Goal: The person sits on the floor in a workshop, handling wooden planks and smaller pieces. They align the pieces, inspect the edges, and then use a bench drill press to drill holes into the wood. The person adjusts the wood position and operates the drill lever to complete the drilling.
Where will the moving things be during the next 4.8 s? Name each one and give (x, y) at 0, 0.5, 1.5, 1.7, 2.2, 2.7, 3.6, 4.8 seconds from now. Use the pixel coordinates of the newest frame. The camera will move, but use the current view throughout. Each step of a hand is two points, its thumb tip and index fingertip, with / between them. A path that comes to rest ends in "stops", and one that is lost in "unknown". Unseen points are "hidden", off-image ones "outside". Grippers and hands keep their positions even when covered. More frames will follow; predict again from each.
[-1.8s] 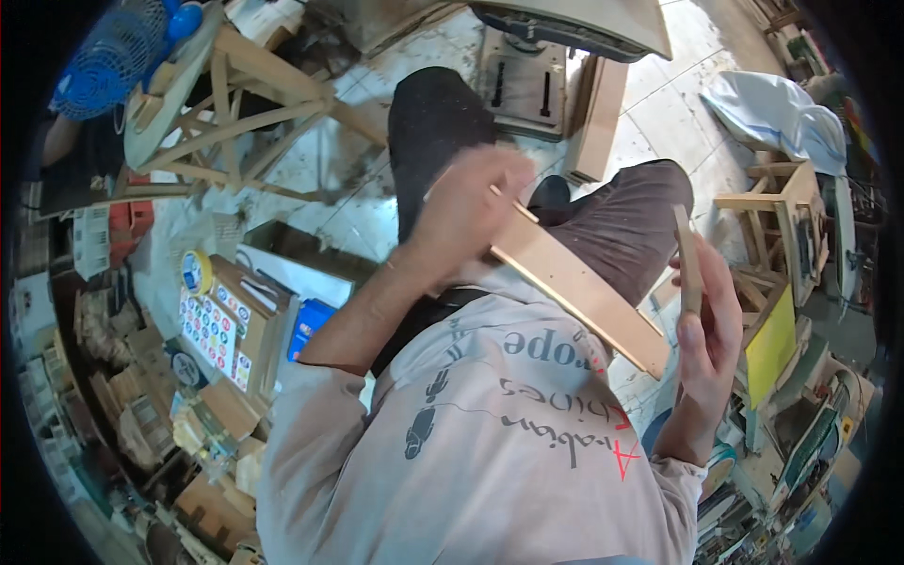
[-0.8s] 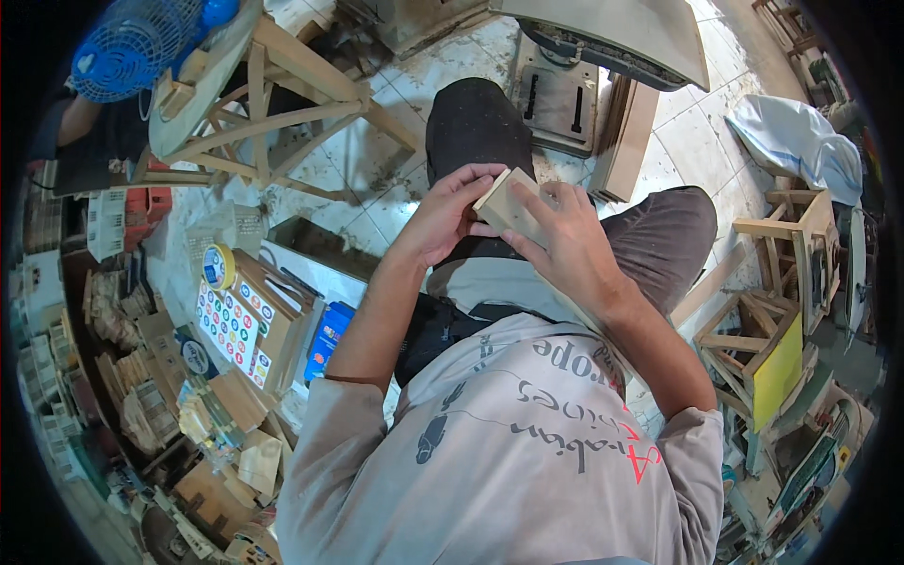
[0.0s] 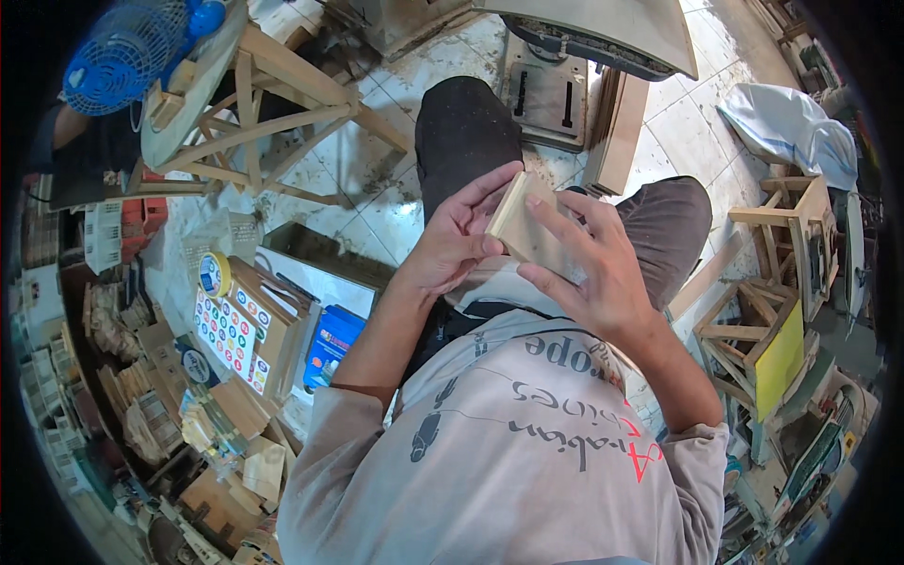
plain wooden plank: (548, 247) (570, 267) (571, 248) (567, 256) (574, 299) (573, 291) (587, 200) (495, 196)
wooden template board with raised edge strips: (508, 209) (528, 237) (526, 203) (500, 209) (580, 278) (599, 269) (595, 139) (505, 175)
left hand: (504, 250)/(516, 167) (523, 301)/(535, 179) (531, 260)/(534, 208) (504, 239)/(506, 212) (477, 275)/(486, 242) (517, 295)/(519, 249) (573, 177)/(578, 181) (380, 164)/(406, 122)
right hand: (534, 274)/(534, 202) (549, 311)/(554, 234) (537, 275)/(569, 220) (555, 276)/(579, 215) (590, 309)/(593, 287) (608, 305)/(612, 287) (632, 218)/(617, 212) (623, 318)/(640, 292)

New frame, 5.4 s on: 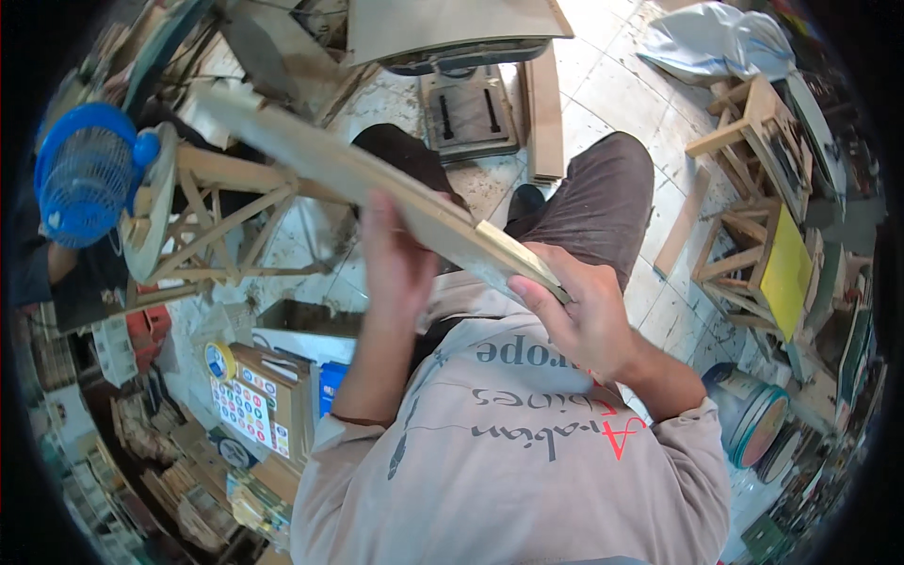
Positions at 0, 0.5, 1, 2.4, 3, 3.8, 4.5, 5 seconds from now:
plain wooden plank: (403, 205) (393, 178) (375, 173) (578, 63) (540, 123) (598, 135) (496, 152) hidden
wooden template board with raised edge strips: (417, 191) (424, 171) (414, 181) (512, 66) outside (577, 130) (492, 141) (433, 81)
left hand: (361, 199)/(394, 179) (427, 199)/(404, 173) (447, 216)/(384, 177) (481, 228)/(468, 203) (483, 234)/(475, 211) (438, 190)/(438, 165) (358, 196)/(344, 170) (370, 132)/(416, 64)
right hand: (516, 287)/(518, 255) (489, 298)/(473, 267) (489, 303)/(475, 275) (672, 28)/outside (765, 58)/outside (590, 157)/(587, 63) (582, 158)/(597, 134) (453, 105)/(434, 77)

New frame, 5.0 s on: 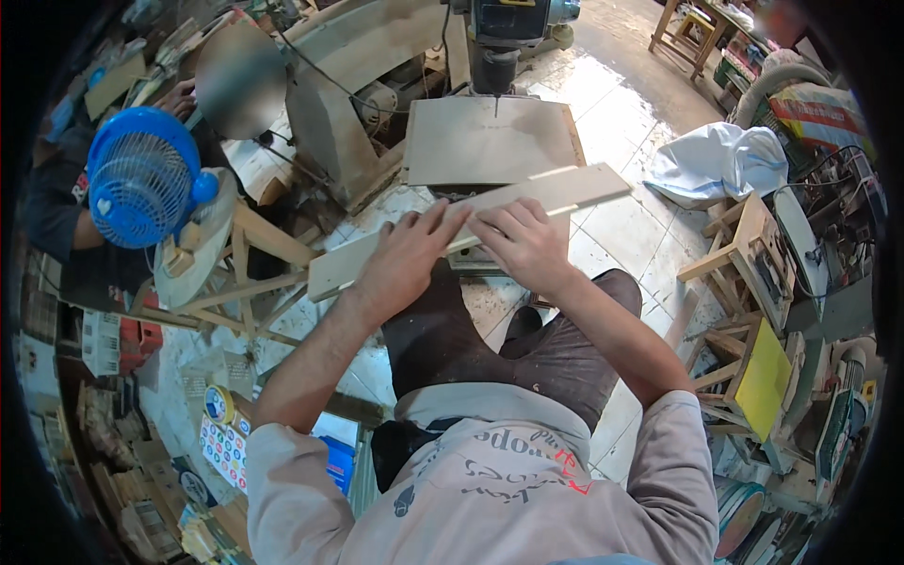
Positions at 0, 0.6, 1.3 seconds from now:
wooden template board with raised edge strips: (473, 223) (425, 188) (419, 183)
left hand: (413, 254)/(463, 205) (371, 231)/(415, 188) (419, 199)/(463, 154)
right hand: (485, 247)/(476, 222) (473, 192)/(478, 164) (468, 188)/(475, 157)

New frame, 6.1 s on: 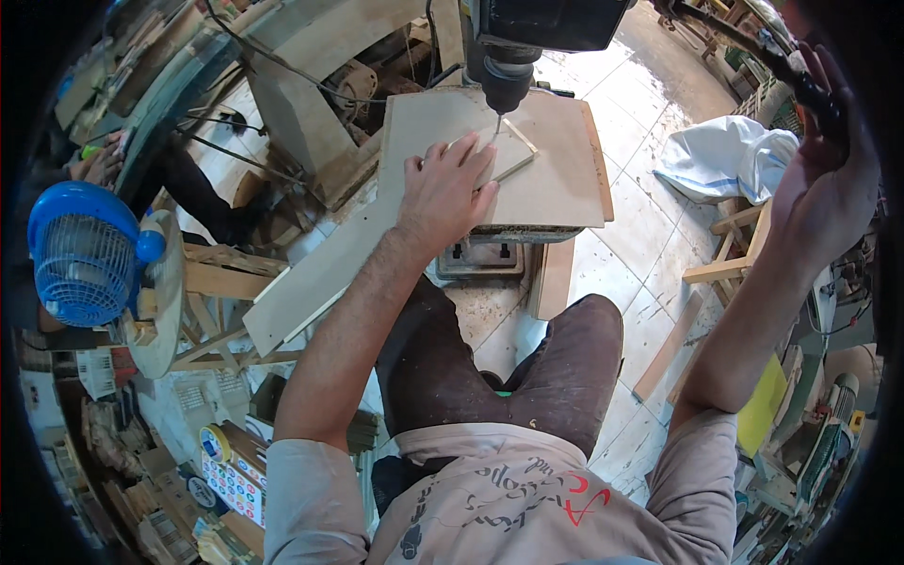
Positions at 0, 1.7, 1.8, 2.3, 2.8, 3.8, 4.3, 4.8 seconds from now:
wooden template board with raised edge strips: (384, 233) (385, 231) (383, 232) (382, 235) (391, 227) (378, 231) (377, 239) (453, 281)
black drill press feed lever: (791, 78) hidden hidden (757, 114) hidden hidden hidden hidden
left hand: (489, 188)/(489, 150) (489, 189)/(490, 150) (489, 189)/(488, 149) (489, 189)/(490, 151) (504, 187)/(506, 147) (476, 174)/(480, 148) (477, 175)/(480, 150) (460, 158)/(469, 134)

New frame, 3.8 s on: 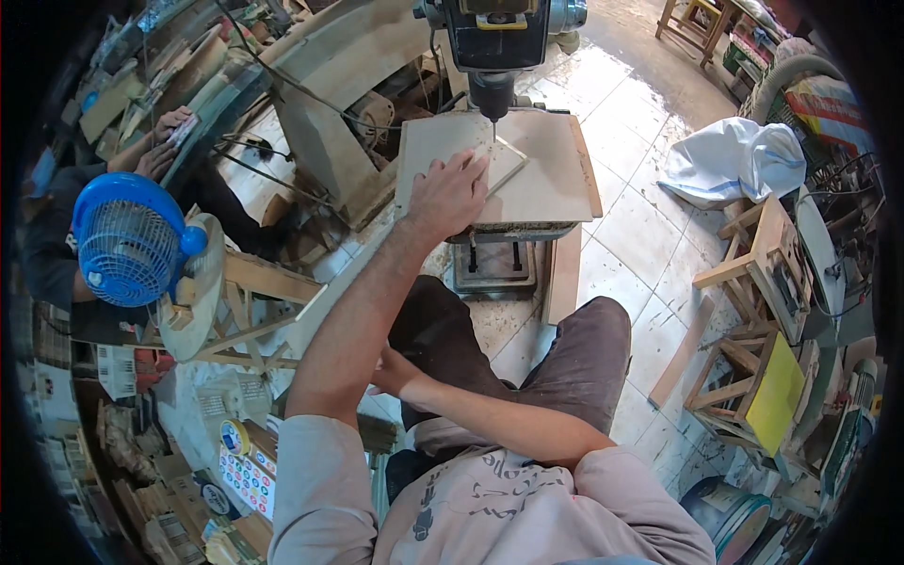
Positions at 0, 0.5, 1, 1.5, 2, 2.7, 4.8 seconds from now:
wooden template board with raised edge strips: (395, 233) (395, 239) (461, 274) (543, 213) (532, 189) (531, 175) (534, 180)
left hand: (478, 183)/(481, 161) (479, 184)/(481, 163) (465, 170)/(472, 151) (461, 157)/(451, 133) (475, 143)/(457, 121) (486, 140)/(453, 110) (487, 142)/(448, 107)
right hand: (352, 368)/(356, 349) (339, 363)/(334, 345) (458, 395)/(450, 393) (638, 285)/(631, 284) (637, 237)/(630, 241) (631, 214)/(626, 222) unknown

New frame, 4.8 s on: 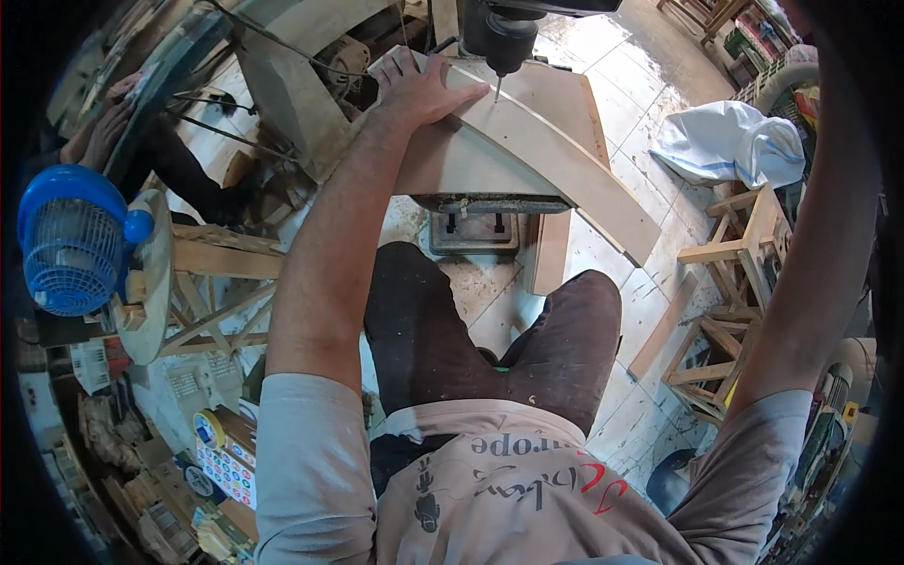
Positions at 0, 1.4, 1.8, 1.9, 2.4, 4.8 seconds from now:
wooden template board with raised edge strips: (534, 141) (532, 141) hidden hidden hidden (494, 119)

